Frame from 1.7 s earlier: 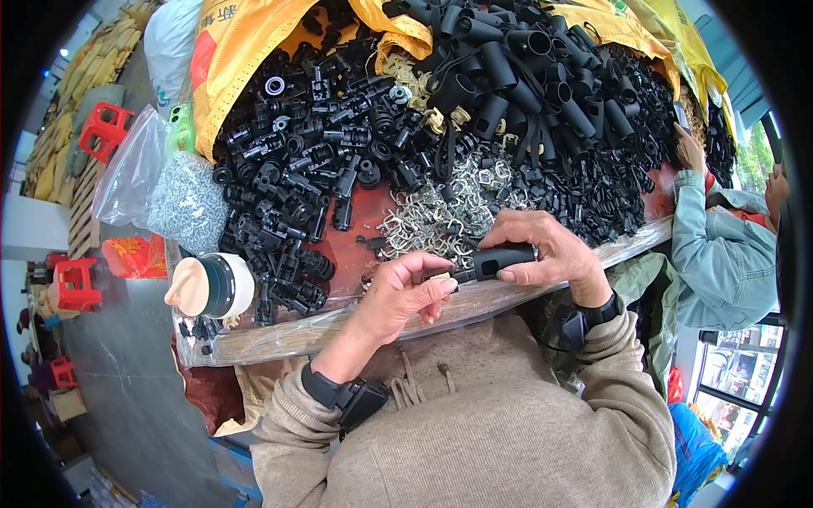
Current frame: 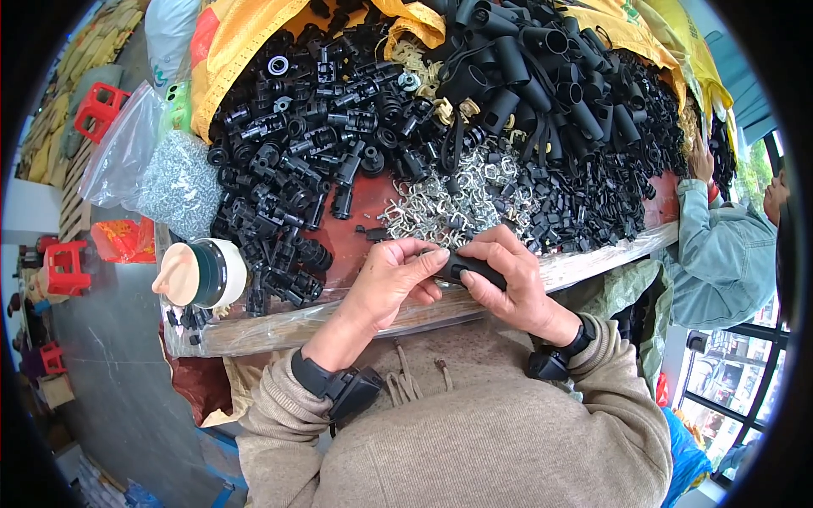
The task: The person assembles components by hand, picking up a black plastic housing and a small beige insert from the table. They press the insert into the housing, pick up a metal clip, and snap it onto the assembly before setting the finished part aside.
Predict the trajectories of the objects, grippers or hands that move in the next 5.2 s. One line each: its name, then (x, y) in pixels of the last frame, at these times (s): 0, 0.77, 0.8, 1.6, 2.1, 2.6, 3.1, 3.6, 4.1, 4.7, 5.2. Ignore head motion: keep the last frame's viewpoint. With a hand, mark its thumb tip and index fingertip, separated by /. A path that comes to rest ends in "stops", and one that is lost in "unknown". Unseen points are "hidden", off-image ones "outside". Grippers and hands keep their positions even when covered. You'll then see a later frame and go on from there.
black tubular plastic housing: (478, 271) (466, 267) (465, 266) (467, 263) (457, 285) (485, 273) (639, 290) hidden hidden hidden hidden
black plastic core with beige insert: (441, 268) (431, 262) (431, 261) (421, 250) hidden hidden hidden hidden hidden hidden hidden
glass tea bottle with cream sleeve: (225, 272) (225, 272) (225, 272) (225, 272) (225, 272) (225, 272) (225, 272) (225, 272) (225, 272) (222, 277) (333, 330)
dark green bottle lid with peach top: (188, 274) (188, 274) (188, 274) (188, 274) (188, 274) (188, 274) (188, 274) (188, 274) (188, 274) (194, 271) (321, 322)
left hand: (440, 250)/(445, 252) (429, 242)/(434, 252) (428, 241)/(433, 252) (444, 267)/(418, 216) (443, 283)/(418, 219) (456, 270)/(435, 215) (460, 258)/(457, 227) (402, 275)/(403, 241) (231, 310)/(184, 305) (253, 279)/(172, 265) (372, 326)/(244, 254)
right hand: (467, 275)/(466, 249) (462, 255)/(455, 244) (463, 255)/(456, 243) (460, 277)/(451, 234) (456, 334)/(426, 237) (467, 299)/(458, 260) (640, 285)/(637, 276) (639, 311)/(645, 308) (617, 239)/(618, 235) (566, 229)/(567, 228) (380, 371)/(336, 255)

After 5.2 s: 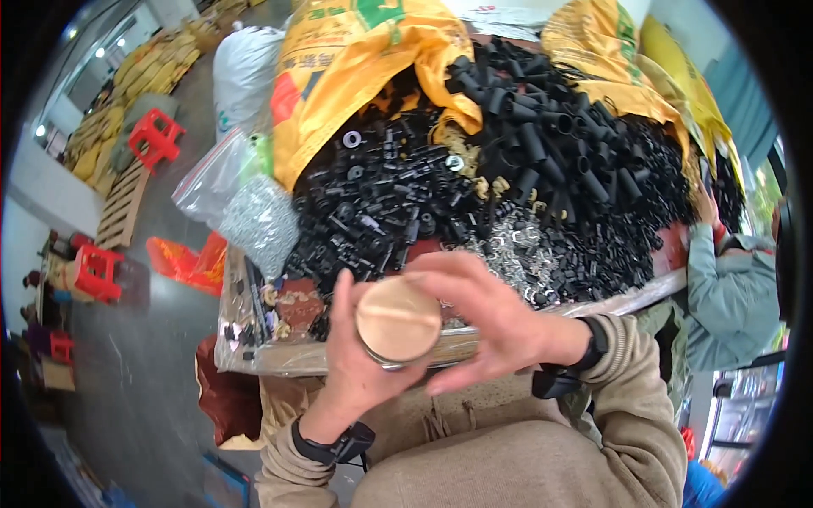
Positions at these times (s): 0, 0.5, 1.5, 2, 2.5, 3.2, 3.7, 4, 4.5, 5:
glass tea bottle with cream sleeve: (396, 340) (458, 351) (503, 378) (488, 425) (479, 429) (434, 473) (421, 502) outside outside outside
dark green bottle lid with peach top: (398, 321) (486, 336) (615, 271) (576, 286) (562, 295) (553, 299) (549, 300) (552, 303) (548, 306) (539, 300)
left hand: (424, 347)/(337, 274) (479, 378)/(433, 276) (497, 423)/(504, 284) (492, 438)/(496, 343) (511, 483)/(497, 472) unknown
right hand: (431, 371)/(417, 272) (470, 388)/(450, 290) (671, 299)/(597, 150) (632, 279)/(555, 227) (608, 280)/(540, 237) (598, 283)/(530, 246) (592, 284)/(527, 250) (592, 288)/(528, 252) (586, 288)/(521, 253) (576, 282)/(514, 250)

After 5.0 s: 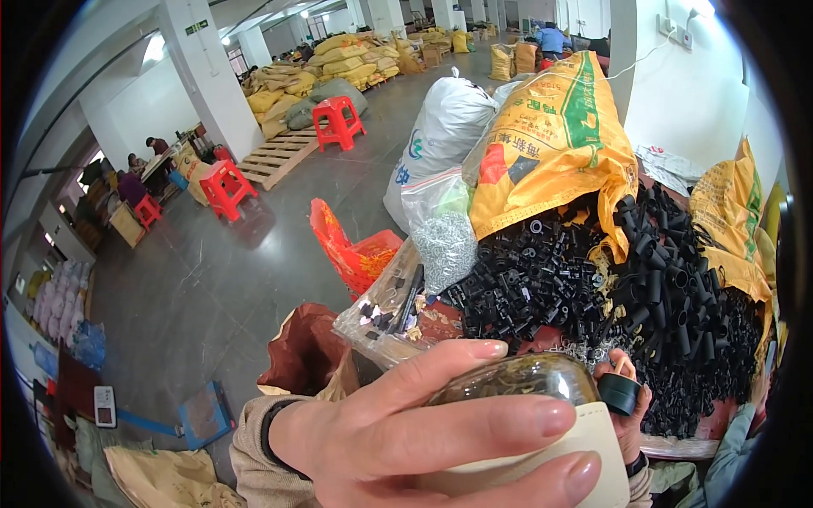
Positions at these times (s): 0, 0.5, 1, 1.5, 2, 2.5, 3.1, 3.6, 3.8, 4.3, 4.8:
glass tea bottle with cream sleeve: (521, 437) (525, 453) (520, 431) (507, 413) (497, 404) (437, 344) (423, 321) (444, 320) (459, 326) (438, 325) (427, 320)
dark green bottle lid with peach top: (617, 391) (617, 390) (626, 372) (554, 410) (527, 399) (451, 323) (430, 295) (451, 293) (464, 297) (443, 301) (431, 302)
left hand: (558, 467)/(597, 484) (499, 499)/(538, 498) (506, 479)/(543, 374) (516, 448)/(541, 362) (509, 431)/(519, 358) (456, 363)/(442, 307) (440, 336)/(416, 287) (463, 334)/(435, 291) (471, 337)/(446, 295) (457, 340)/(432, 295) (446, 341)/(411, 291)
right hand: (646, 387)/(614, 354) (648, 384)/(618, 348) (652, 416)/(640, 309) (527, 461)/(544, 382) (520, 446)/(523, 369) (459, 351)/(449, 296) (436, 322)/(422, 276) (459, 322)/(445, 278) (469, 326)/(456, 281) (444, 329)/(437, 287) (429, 330)/(432, 280)

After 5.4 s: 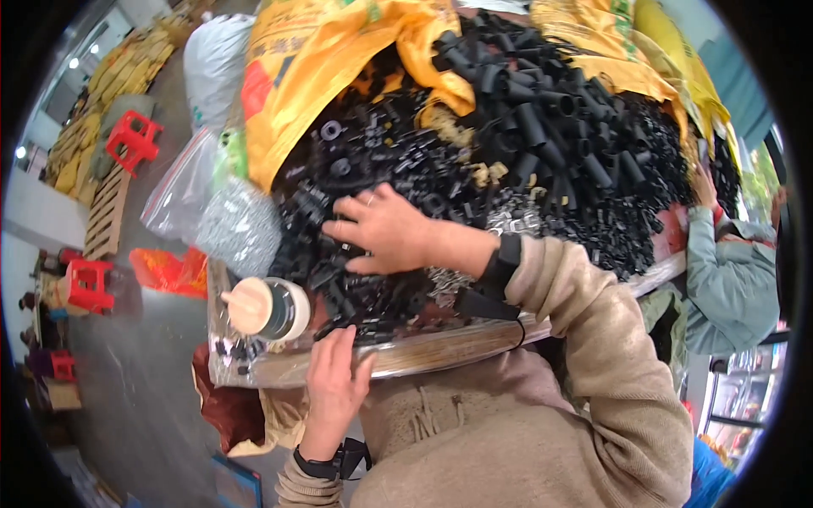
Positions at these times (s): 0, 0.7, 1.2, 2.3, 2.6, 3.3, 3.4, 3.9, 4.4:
black plastic core: hidden hidden hidden (439, 285) (467, 276) (483, 297) (483, 296) (480, 286) (463, 271)
left hand: (370, 359)/(351, 333) (382, 337)/(375, 315) (384, 345)/(377, 320) (427, 287)/(432, 268) (458, 277)/(467, 268) (475, 303)/(483, 293) (478, 309)/(486, 296) (472, 296)/(480, 289) (457, 283)/(464, 274)
right hand: (363, 264)/(335, 230) (596, 223)/(566, 207) (571, 258)/(544, 263) (481, 319)/(482, 314) (496, 290)/(502, 285) (492, 313)/(492, 304) (491, 317)/(491, 308) (501, 286)/(504, 279) (515, 266)/(517, 256)

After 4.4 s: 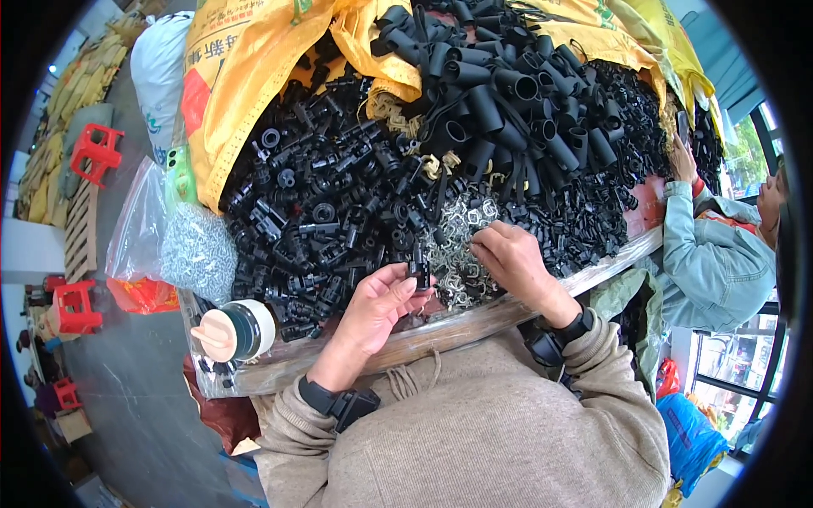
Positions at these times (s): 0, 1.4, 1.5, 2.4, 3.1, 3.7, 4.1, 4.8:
black plastic core: (419, 267) (438, 280) (437, 282) (442, 281) (447, 285) (438, 285) (435, 284) (429, 276)
small metal clip: (471, 245) (449, 282) (448, 283) (450, 282) (457, 286) (441, 299) hidden hidden
left hand: (413, 281)/(421, 268) (424, 292)/(440, 279) (424, 292)/(440, 280) (427, 293)/(439, 280) (432, 293)/(445, 292) (431, 294)/(443, 286) (429, 294)/(439, 285) (419, 289)/(429, 280)
right hand: (475, 254)/(477, 244) (457, 289)/(454, 275) (457, 292)/(454, 278) (454, 285)/(463, 287) (460, 289)/(465, 284) (454, 291)/(457, 284) (437, 172)/(441, 165) (423, 183)/(426, 171)

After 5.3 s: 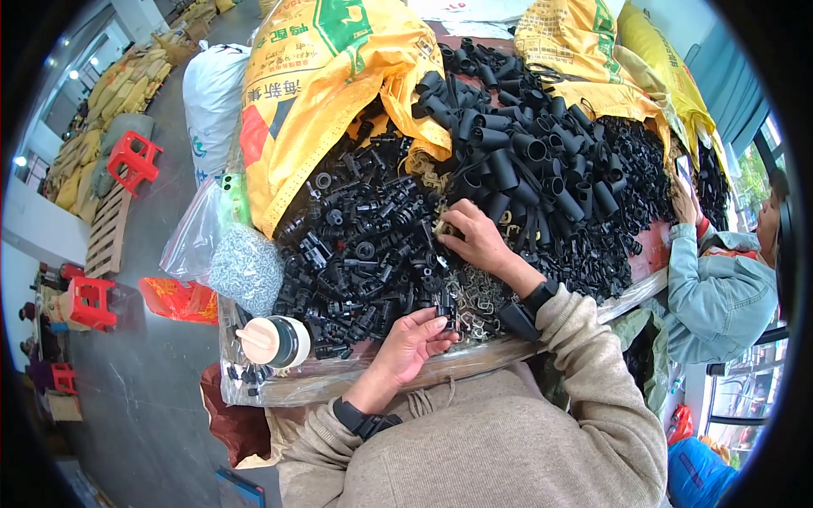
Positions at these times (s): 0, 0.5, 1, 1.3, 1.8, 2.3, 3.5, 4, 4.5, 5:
black plastic core: (446, 311) (447, 298) (429, 300) (440, 308) (448, 323) (433, 310) (452, 319) (448, 315) (459, 338) (459, 343)
small beige insert: (441, 230) (451, 255) (462, 284) (469, 303) (448, 326) (434, 318) (444, 326) (441, 321) (452, 338) (452, 341)
black tubular plastic housing: (495, 207) (495, 207) (495, 207) (495, 207) (495, 207) (495, 207) (488, 214) (505, 264) (482, 333) (476, 342)
left hand: (440, 321)/(448, 314) (444, 312)/(451, 301) (426, 314)/(434, 303) (435, 320)/(445, 310) (438, 325)/(450, 321) (425, 319)/(438, 315) (446, 329)/(455, 329) (440, 320)/(446, 309) (453, 339)/(457, 327) (457, 338)/(463, 332)
right hand: (448, 239)/(448, 220) (481, 300)/(482, 292) (463, 321)/(466, 313) (474, 302)/(477, 297) (459, 316)/(465, 308) (464, 283)/(469, 270) (497, 224)/(492, 204) (502, 271)/(503, 239) (479, 347)/(474, 317) (473, 356)/(464, 327)

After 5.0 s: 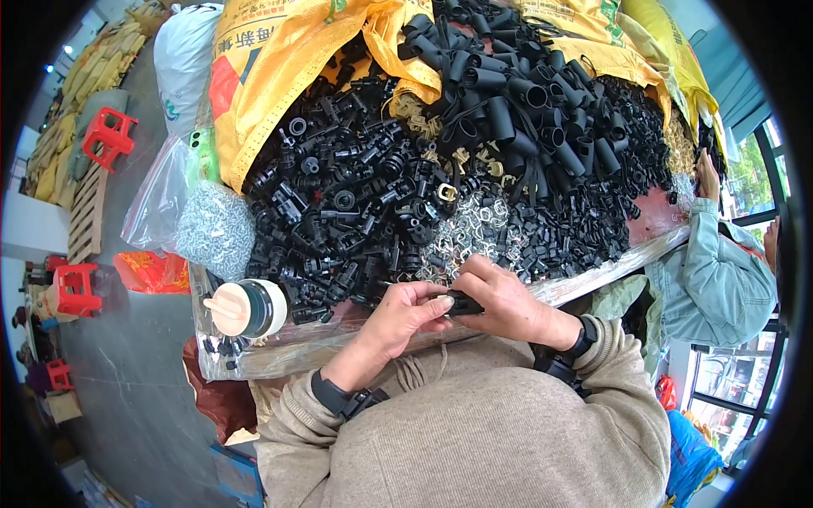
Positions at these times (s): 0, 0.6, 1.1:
black tubular plastic housing: (470, 304) (484, 319) hidden
left hand: (448, 298)/(454, 291) (460, 314)/(460, 283) (410, 281)/(418, 263)
right hand: (466, 318)/(456, 286) (484, 354)/(451, 305) (603, 307)/(609, 300)

